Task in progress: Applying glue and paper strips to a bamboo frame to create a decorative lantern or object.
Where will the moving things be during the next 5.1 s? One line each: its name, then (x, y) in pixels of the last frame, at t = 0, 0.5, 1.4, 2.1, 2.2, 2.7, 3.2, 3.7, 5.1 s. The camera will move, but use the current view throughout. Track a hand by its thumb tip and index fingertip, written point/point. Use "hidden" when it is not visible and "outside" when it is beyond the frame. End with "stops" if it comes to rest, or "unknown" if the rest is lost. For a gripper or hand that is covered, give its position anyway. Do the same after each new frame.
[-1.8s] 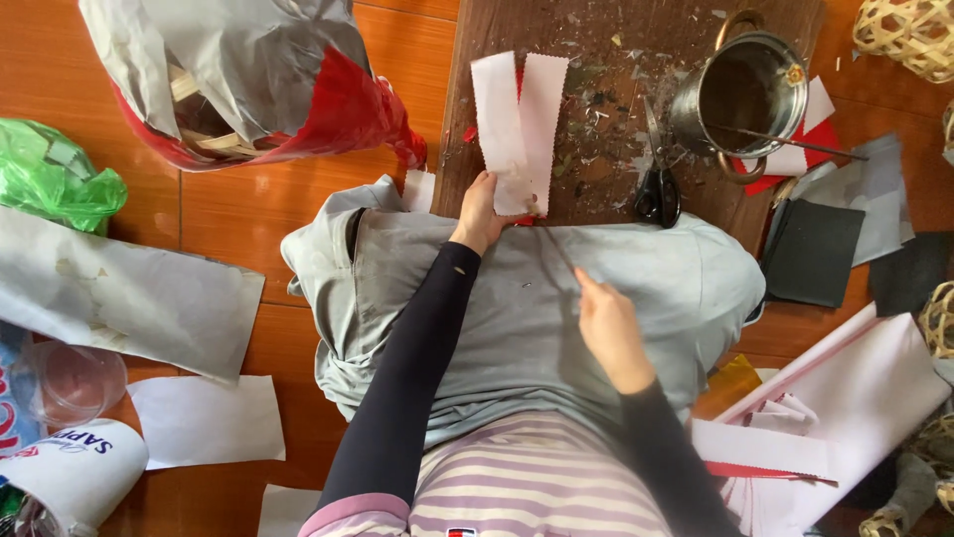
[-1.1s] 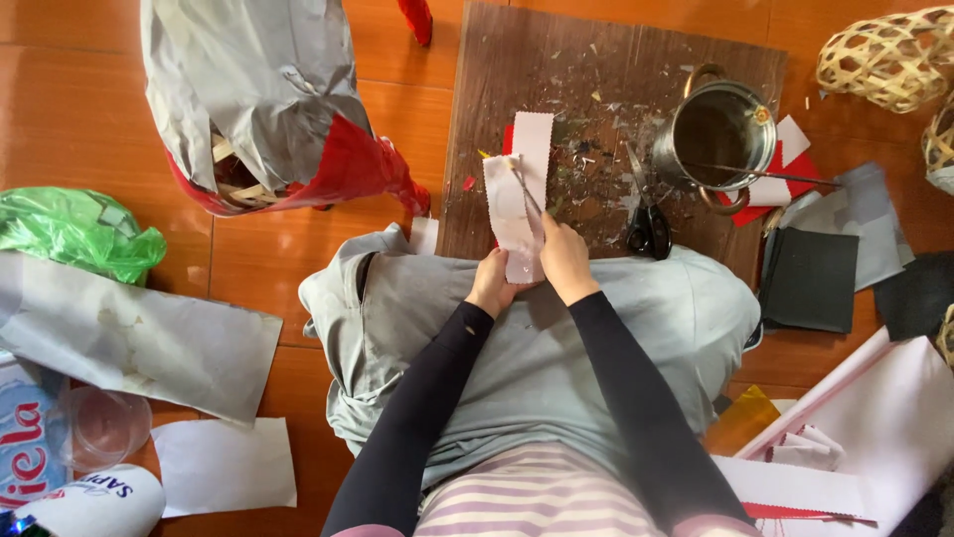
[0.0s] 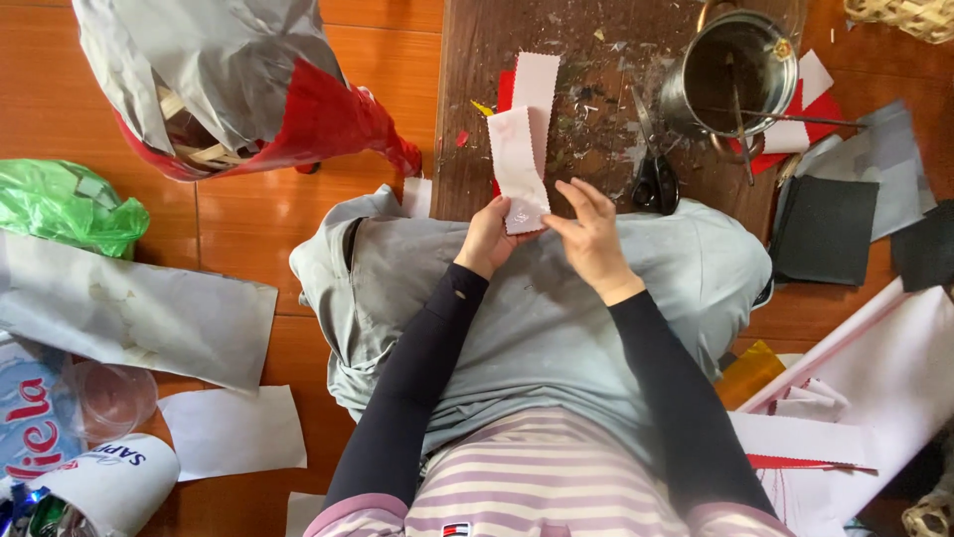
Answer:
red paper strip with white back: (516, 169) (522, 203) (249, 155) (269, 139) (274, 140) (279, 142) (233, 123) (223, 125) (224, 142)
red paper strip with white back: (535, 107) (535, 107) (535, 107) (535, 107) (535, 107) (535, 107) (535, 107) (535, 107) (520, 133)
left hand: (505, 195)/(526, 189) (512, 213)/(511, 206) (32, 149)/(53, 101) (56, 70)/(103, 67) (57, 65)/(106, 72) (117, 84)/(128, 37) (71, 115)/(82, 46) (66, 95)/(96, 11) (501, 159)/(502, 158)
right hand: (560, 225)/(541, 217) (541, 214)/(534, 202) (297, 123)/(294, 115) (305, 63)/(304, 81) (306, 59)/(313, 79) (324, 57)/(309, 78) (300, 50)/outside outside (517, 178)/(515, 174)

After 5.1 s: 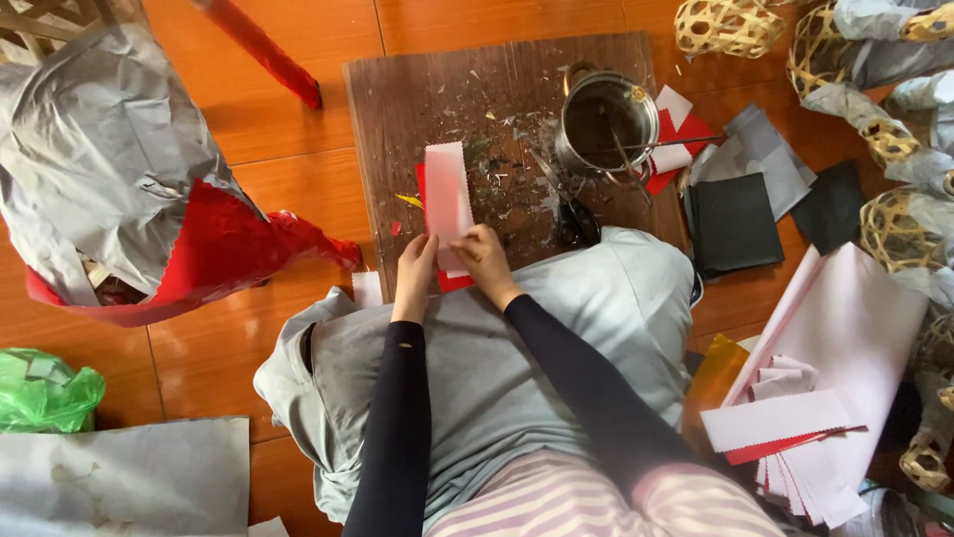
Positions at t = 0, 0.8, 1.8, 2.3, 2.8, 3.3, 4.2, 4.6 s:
glue brush stick: (623, 152) (606, 139) (427, 196) (470, 274) (494, 278) (417, 197) (617, 124) (613, 146)
red paper strip with white back: (449, 204) (426, 221) (427, 222) (424, 217) (417, 222) (412, 229) (422, 224) (413, 236)
left hand: (434, 236)/(436, 233) (425, 249)/(429, 234) (427, 259)/(422, 247) (425, 255)/(433, 253) (414, 259)/(426, 251) (413, 261)/(425, 252) (418, 255)/(432, 245) (420, 264)/(433, 254)
right hand: (452, 248)/(450, 245) (613, 188)/(616, 165) (453, 233)/(434, 217) (488, 313)/(472, 298) (511, 306)/(497, 293) (439, 235)/(421, 215) (569, 168)/(583, 159) (453, 285)/(444, 283)

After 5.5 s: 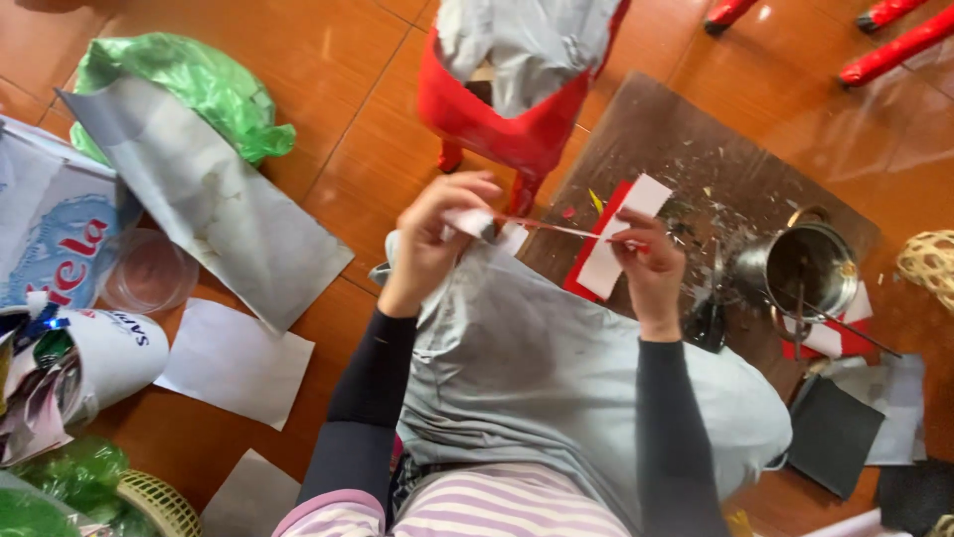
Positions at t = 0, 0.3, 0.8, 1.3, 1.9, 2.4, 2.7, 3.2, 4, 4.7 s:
red paper strip with white back: (537, 227) (461, 128) (473, 89) (470, 85) (476, 85) (492, 90) (494, 91) (491, 92) (473, 85) (501, 89)
left hand: (489, 225)/(482, 208) (314, 82)/(353, 88) (351, 38)/(374, 70) (343, 40)/(372, 65) (354, 31)/(376, 57) (403, 25)/(415, 38) (412, 21)/(418, 40) (404, 28)/(426, 14) (389, 53)/(412, 17) (579, 200)/(583, 179)
right hand: (614, 243)/(615, 237) (586, 162)/(571, 156) (581, 111)/(572, 127) (582, 128)/(576, 145) (586, 122)/(576, 142) (572, 107)/(561, 121) (571, 108)/(561, 125) (567, 102)/(594, 60) (529, 121)/(569, 63) (585, 275)/(604, 260)

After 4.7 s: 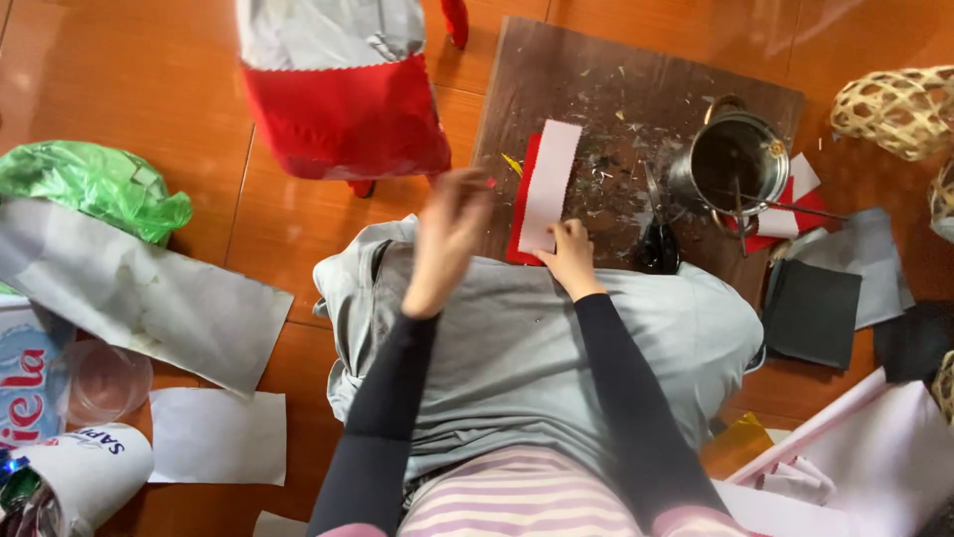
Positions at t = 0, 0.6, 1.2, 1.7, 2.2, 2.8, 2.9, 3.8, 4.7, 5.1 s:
glue brush stick: (739, 206) (739, 206) (710, 191) (695, 181) (535, 157) (550, 274) (558, 284) (544, 156) (734, 227) (734, 227)
red paper strip with white back: (549, 186) (561, 175) (536, 170) (531, 175) (525, 181) (527, 176) (526, 179) (529, 178) (511, 185) (530, 242)
left hand: (482, 196)/(480, 172) (529, 214)/(535, 216) (529, 215)/(535, 206) (525, 219)/(533, 205) (524, 227)/(528, 214) (522, 230)/(527, 215) (521, 228)/(524, 215) (517, 235)/(508, 199) (508, 224)/(513, 207) (507, 248)/(507, 213)
right hand: (535, 250)/(550, 229) (555, 245)/(555, 236) (711, 235)/(722, 222) (694, 228)/(676, 228) (569, 195)/(554, 177) (586, 312)/(577, 294) (595, 319)/(586, 301) (562, 203)/(554, 176) (613, 231)/(612, 218) (549, 243)/(546, 234)

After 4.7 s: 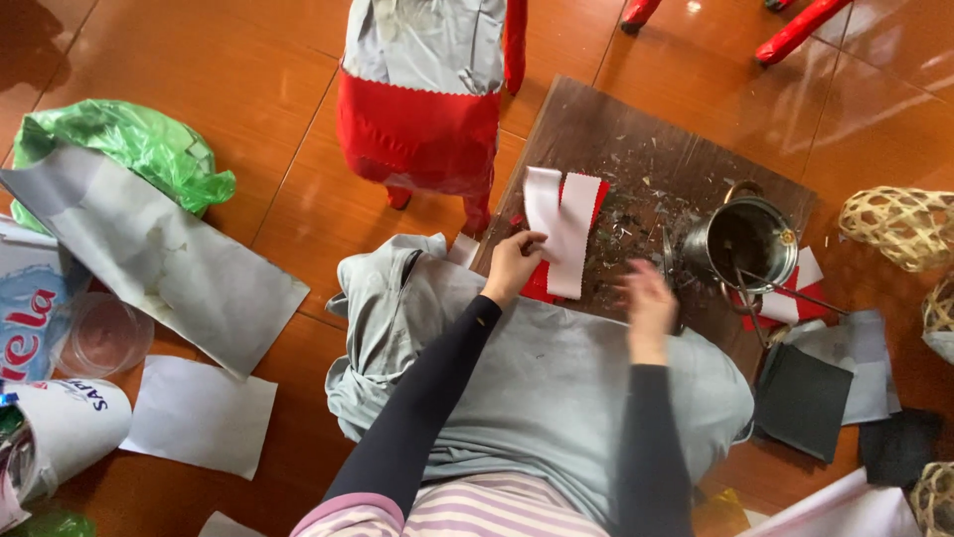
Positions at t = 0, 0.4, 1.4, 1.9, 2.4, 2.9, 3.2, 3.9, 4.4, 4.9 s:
red paper strip with white back: (544, 213) (559, 263) (414, 97) (399, 64) (394, 61) (400, 67) (400, 71) (396, 72) (402, 61) (413, 85)
left hand: (535, 249)/(542, 234) (537, 262)/(541, 232) (268, 86)/(260, 75) (292, 64)/(294, 2) (299, 56)/(295, 14) (316, 79)/(321, 36) (328, 77)/(332, 43) (302, 81)/(315, 43) (299, 94)/(332, 64) (286, 99)/(335, 74)
right hand: (633, 273)/(634, 261) (575, 267)/(575, 257) (560, 131)/(551, 116) (536, 96)/(523, 130) (526, 101)/(517, 137) (509, 111)/(509, 125) (501, 129)/(495, 75) (488, 134)/(490, 92) (474, 127)/(500, 76) (499, 170)/(505, 128)

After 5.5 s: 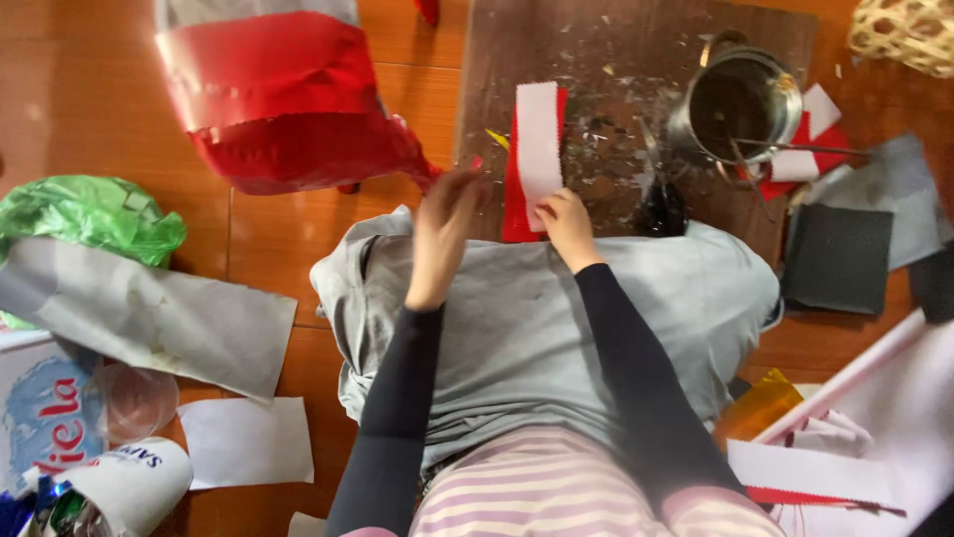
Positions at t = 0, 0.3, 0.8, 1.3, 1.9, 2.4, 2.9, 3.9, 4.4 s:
glue brush stick: (739, 160) (739, 160) (760, 154) (709, 133) (528, 149) (538, 243) (531, 159) (731, 169) (731, 169)
red paper strip with white back: (540, 154) (531, 157) (520, 154) (519, 165) (516, 170) (518, 161) (514, 168) (525, 198) (503, 224)
left hand: (467, 190)/(470, 176) (523, 203)/(529, 204) (518, 199)/(526, 192) (520, 204)/(525, 196) (518, 213)/(522, 206) (512, 203)/(524, 195) (508, 214)/(519, 201) (507, 206)/(525, 192) (466, 226)/(453, 190)
right hand: (538, 213)/(542, 204) (536, 232)/(533, 211) (777, 194)/(781, 169) (696, 192)/(687, 184) (561, 187)/(546, 166) (588, 290)/(574, 269) (563, 210)/(554, 180) (619, 214)/(620, 185) (521, 227)/(518, 227)

